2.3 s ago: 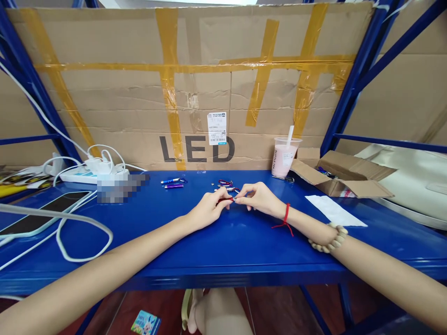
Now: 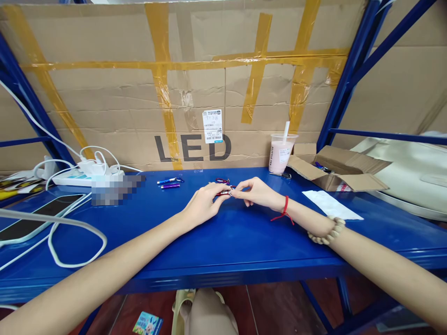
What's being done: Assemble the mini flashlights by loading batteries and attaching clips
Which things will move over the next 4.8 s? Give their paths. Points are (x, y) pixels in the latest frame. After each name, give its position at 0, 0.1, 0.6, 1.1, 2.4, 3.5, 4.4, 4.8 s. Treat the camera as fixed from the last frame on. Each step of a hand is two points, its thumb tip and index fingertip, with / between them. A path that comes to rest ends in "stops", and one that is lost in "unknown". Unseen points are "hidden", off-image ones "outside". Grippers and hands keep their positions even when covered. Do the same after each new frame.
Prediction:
left hand: (229, 195)/(233, 193) (228, 194)/(232, 191) (226, 191)/(232, 192) (228, 199)/(231, 199) (226, 194)/(231, 189) (223, 192)/(228, 195) (224, 197)/(225, 200) (225, 197)/(225, 201)
right hand: (229, 193)/(232, 198) (229, 191)/(232, 194) (230, 193)/(231, 189) (231, 197)/(233, 195) (231, 189)/(231, 194) (229, 193)/(226, 189) (228, 197)/(231, 197) (229, 194)/(233, 200)

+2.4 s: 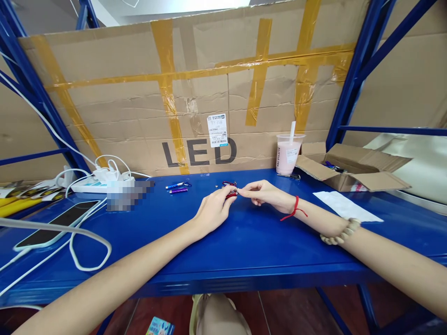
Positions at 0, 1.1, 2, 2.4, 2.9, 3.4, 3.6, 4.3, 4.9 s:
left hand: (234, 197)/(239, 192) (231, 195)/(236, 198) (233, 200)/(233, 203) (233, 200)/(233, 204) (234, 197)/(242, 194) (230, 194)/(237, 191) (229, 194)/(236, 192) (230, 196)/(235, 196) (230, 196)/(235, 199)
right hand: (239, 191)/(238, 197) (237, 196)/(234, 192) (236, 200)/(240, 200) (237, 197)/(241, 203) (237, 192)/(239, 201) (234, 192)/(237, 201) (234, 193)/(235, 198) (238, 193)/(230, 190) (236, 198)/(228, 193)

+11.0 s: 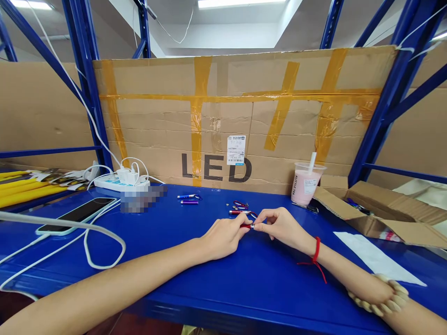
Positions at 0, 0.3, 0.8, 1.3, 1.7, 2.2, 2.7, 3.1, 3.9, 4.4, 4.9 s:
left hand: (245, 229)/(250, 228) (245, 226)/(247, 227) (245, 224)/(249, 221) (244, 220)/(249, 218) (249, 228)/(256, 222) (248, 224)/(255, 225) (246, 226)/(252, 226) stops

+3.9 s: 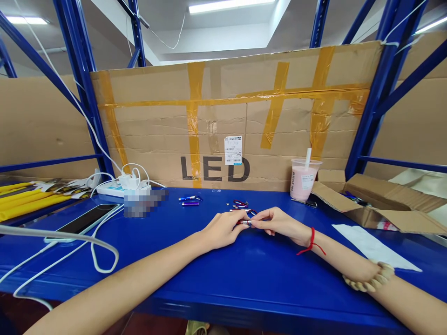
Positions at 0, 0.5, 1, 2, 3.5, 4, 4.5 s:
left hand: (247, 226)/(249, 225) (248, 225)/(251, 224) (248, 226)/(251, 225) (247, 225)/(250, 224) (248, 227)/(250, 227) (248, 220)/(251, 218) (250, 218)/(252, 215)
right hand: (249, 223)/(249, 226) (250, 222)/(254, 228) (250, 223)/(252, 227) (249, 221)/(250, 226) (250, 224)/(254, 228) (251, 218)/(253, 222) (252, 214)/(252, 218)

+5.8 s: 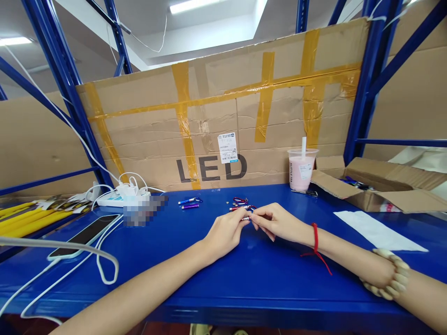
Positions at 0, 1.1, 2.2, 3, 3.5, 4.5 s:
left hand: (246, 220)/(251, 224) (240, 215)/(243, 215) (243, 217)/(248, 215) (246, 221)/(249, 222) (246, 220)/(248, 220) (248, 225)/(250, 224)
right hand: (246, 216)/(258, 231) (245, 212)/(246, 212) (248, 216)/(248, 216) (250, 218)/(254, 221) (249, 217)/(253, 218) (250, 222)/(254, 223)

